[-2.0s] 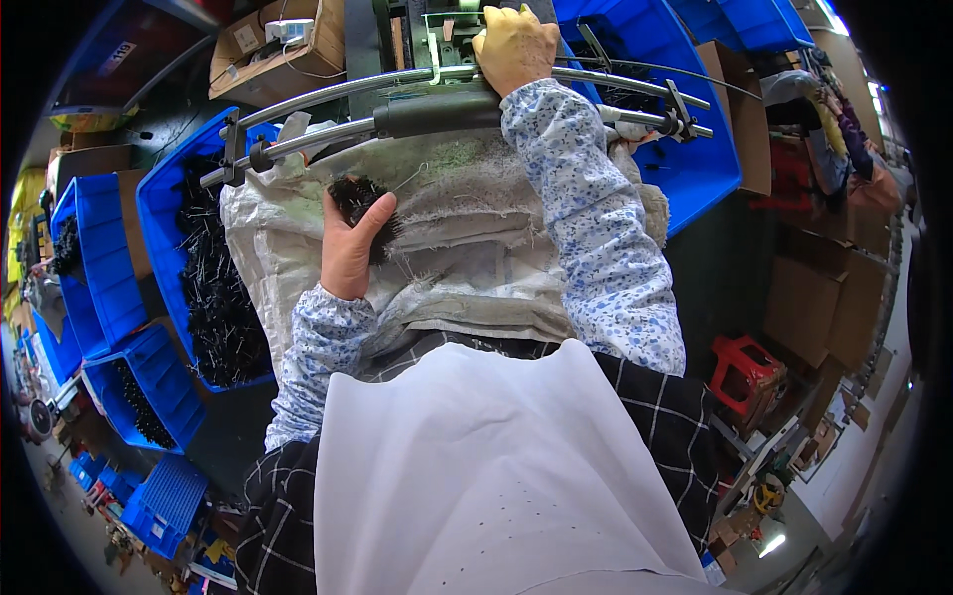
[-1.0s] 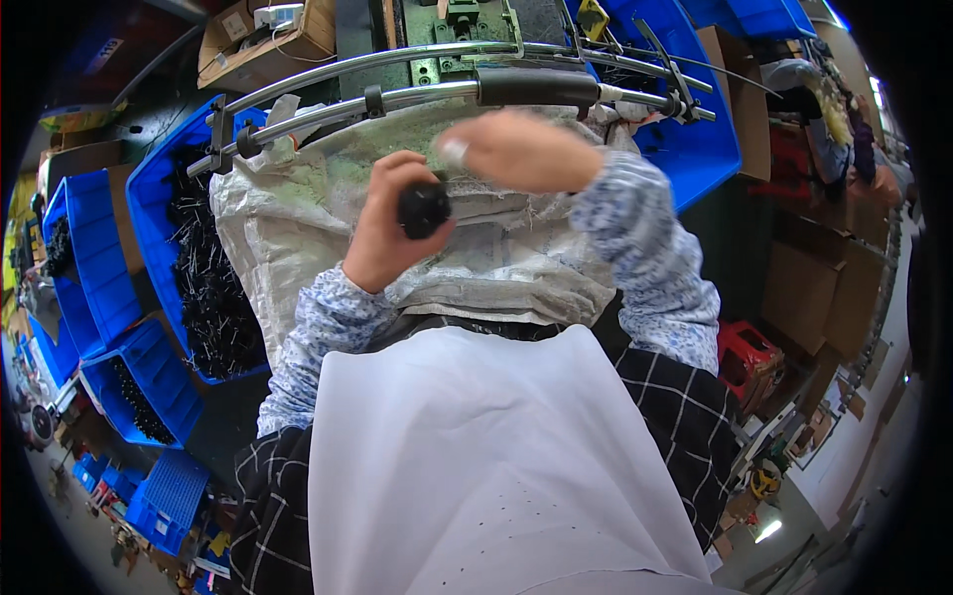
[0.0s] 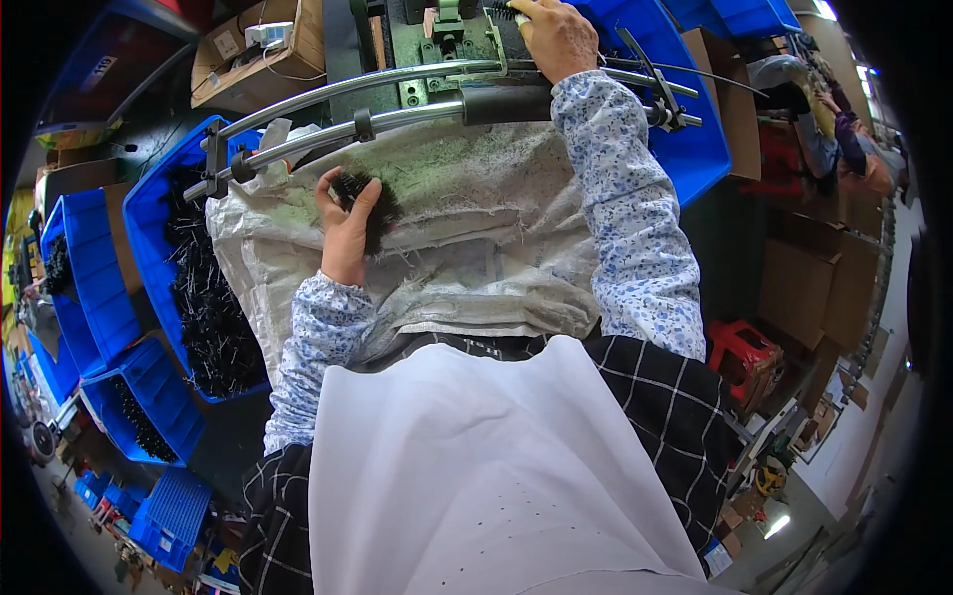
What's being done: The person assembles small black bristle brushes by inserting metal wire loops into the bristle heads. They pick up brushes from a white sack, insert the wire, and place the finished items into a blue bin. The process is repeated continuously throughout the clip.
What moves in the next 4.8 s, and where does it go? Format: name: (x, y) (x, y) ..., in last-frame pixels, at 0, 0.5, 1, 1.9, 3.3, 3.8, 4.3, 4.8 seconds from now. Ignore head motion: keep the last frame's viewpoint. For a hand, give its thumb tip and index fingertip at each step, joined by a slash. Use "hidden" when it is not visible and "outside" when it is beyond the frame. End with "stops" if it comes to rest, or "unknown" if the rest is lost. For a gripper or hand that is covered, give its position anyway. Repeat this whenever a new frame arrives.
small bunch of black bristle brushes: (366, 202) (347, 206) (386, 178) stops
sliding machine carriage with black grip: (509, 104) (511, 103) (509, 103) (417, 114) (514, 104) (505, 103) (509, 103) (426, 115)
black bristle brush with wire stem: hidden hidden (303, 192) (277, 200) (518, 15) (500, 12) hidden hidden
black bristle brush with wire stem: hidden hidden hidden hidden hidden (372, 202) (332, 194) (328, 194)
left hand: (375, 182)/(344, 168) (353, 181)/(325, 167) (306, 189)/(313, 177) (300, 196)/(279, 171) (404, 205)/(393, 171) (379, 205)/(377, 181) (337, 205)/(320, 189) (344, 197)/(322, 179)
right hand: (521, 18)/(513, 6) (518, 17)/(511, 8) (516, 16)/(510, 4) (467, 24)/(468, 17) (528, 25)/(520, 9) (511, 13)/(502, 5) (527, 27)/(534, 6) (474, 23)/(474, 13)

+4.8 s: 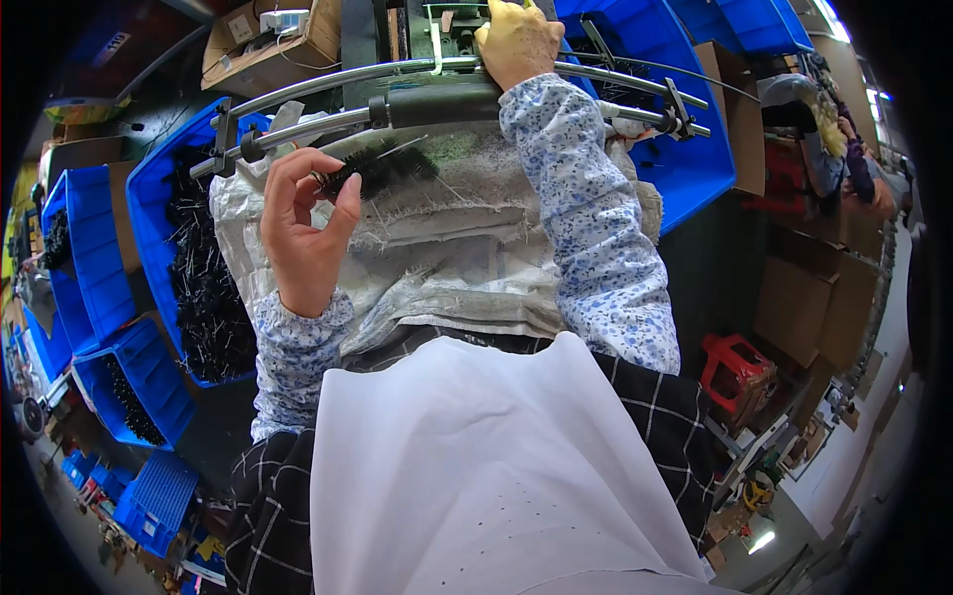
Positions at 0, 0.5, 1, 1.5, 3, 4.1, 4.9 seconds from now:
sliding machine carriage with black grip: (444, 106) (531, 102) (531, 102) (521, 102) stops
black bristle brush with wire stem: (340, 176) (362, 152) (469, 155) (524, 11) (519, 8) hidden hidden
black bristle brush with wire stem: hidden hidden hidden hidden (418, 162) (525, 10) (520, 7)
left hand: (356, 181)/(335, 160) (369, 169)/(354, 142) (457, 174)/(444, 138) (421, 185)/(432, 147) (413, 179)/(421, 144) (391, 182)/(407, 147) (411, 181)/(412, 153)
right hand: (497, 21)/(498, 11) (573, 10)/(574, 8) (484, 162)/(468, 133) (543, 18)/(539, 9) (554, 24)/(557, 14) (546, 16)/(541, 8) (539, 21)/(554, 5)

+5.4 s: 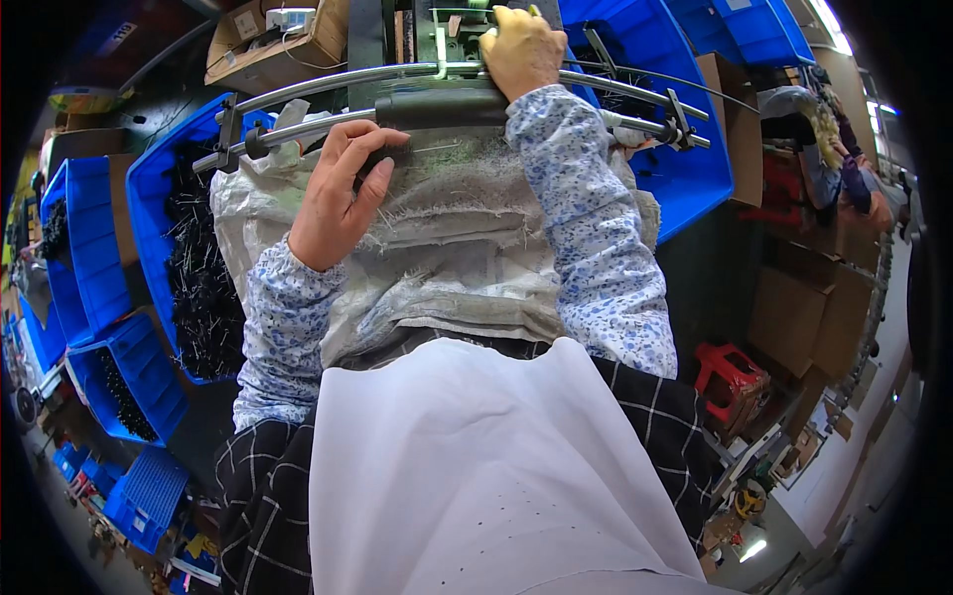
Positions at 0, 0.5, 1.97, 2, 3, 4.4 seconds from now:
sliding machine carriage with black grip: (439, 109) (519, 107) stops
black bristle brush with wire stem: (378, 155) (379, 148) (522, 18) (525, 18) (519, 15) hidden
black bristle brush with wire stem: hidden hidden hidden hidden (374, 179) (417, 147)
left hand: (385, 167)/(399, 139) (370, 160)/(376, 134) (378, 184)/(372, 147) (378, 185)/(371, 148) (379, 190)/(371, 164) (418, 165)/(404, 128)
right hand: (495, 31)/(500, 18) (556, 26)/(558, 19) (534, 26)/(536, 16) (534, 25)/(535, 15) (546, 37)/(557, 15) (539, 73)/(537, 57)

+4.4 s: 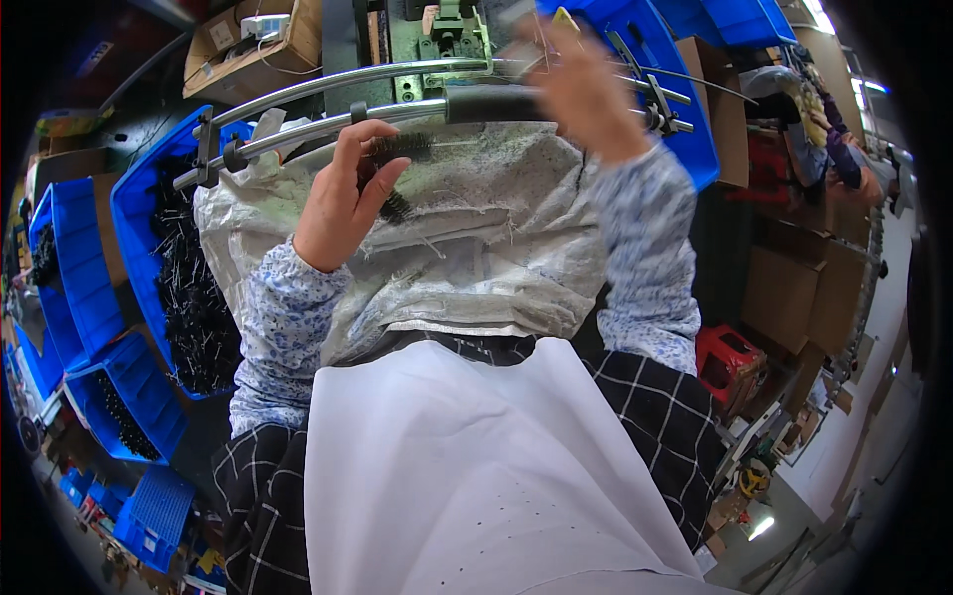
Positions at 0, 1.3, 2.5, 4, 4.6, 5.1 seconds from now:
sliding machine carriage with black grip: (499, 104) (498, 102) (508, 101) (499, 102) (505, 103) (428, 107)
black bristle brush with wire stem: (399, 147) (497, 7) (502, 9) hidden hidden hidden
black bristle brush with wire stem: (393, 207) (362, 205) (350, 160) (492, 11) (499, 9) (507, 9)
left hand: (401, 165)/(386, 129) (384, 201)/(375, 166) (349, 176)/(350, 146) (372, 227)/(367, 189) (375, 234)/(371, 199) (375, 235)/(372, 202)
right hand: (521, 67)/(518, 50) (508, 15)/(506, 4) (533, 23)/(536, 12) (515, 20)/(510, 4) (525, 29)/(537, 7) (464, 29)/(477, 7)

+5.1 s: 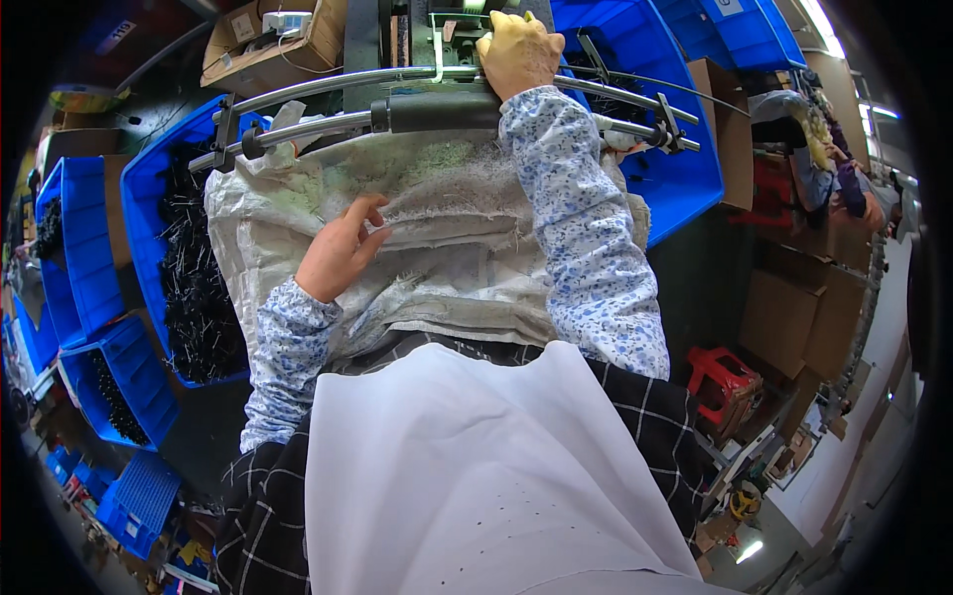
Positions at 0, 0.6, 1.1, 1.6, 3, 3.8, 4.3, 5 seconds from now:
sliding machine carriage with black grip: (445, 113) (529, 109) stops
left hand: (385, 236)/(385, 203) (370, 239)/(369, 206) (207, 324)/(193, 323) (198, 347)/(203, 360) (198, 334)/(210, 333) (203, 320)/(210, 319) (222, 314)/(216, 317) (232, 311)/(217, 313)
right hand: (486, 39)/(499, 18) (578, 29)/(567, 22) (543, 67)/(543, 26) (222, 249)/(246, 239) (233, 253)/(267, 235) (235, 248)/(266, 234) (231, 262)/(269, 233) (234, 274)/(268, 239)

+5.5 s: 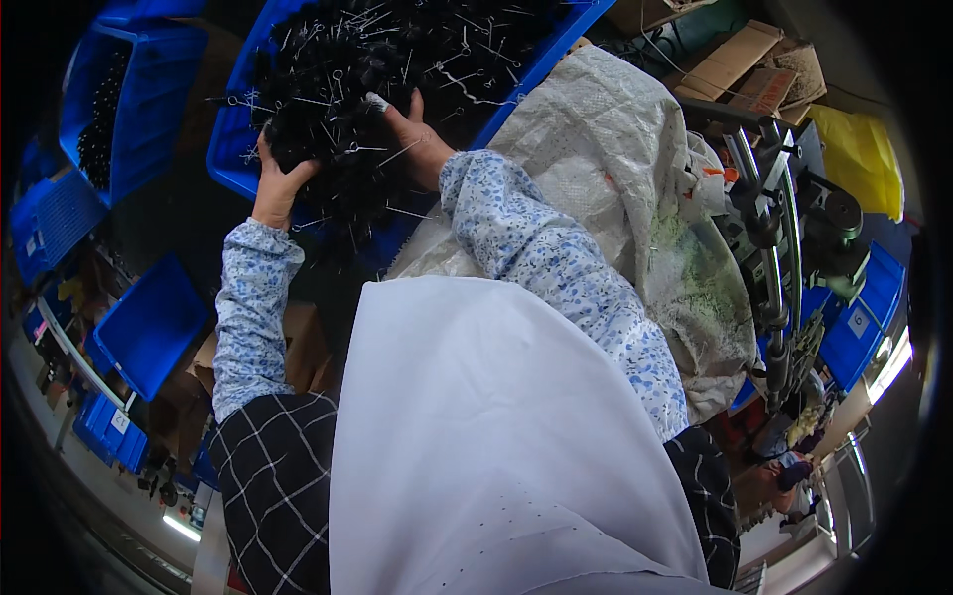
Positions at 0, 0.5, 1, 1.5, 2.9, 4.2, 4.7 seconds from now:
large bundle of black wire-loop brushes: (340, 131) (255, 163) (120, 410) outside (673, 457) (657, 459) (645, 419)
left hand: (317, 161)/(282, 121) (227, 179)/(190, 128) unknown
right hand: (372, 106)/(415, 97) (301, 96)/(368, 61) unknown

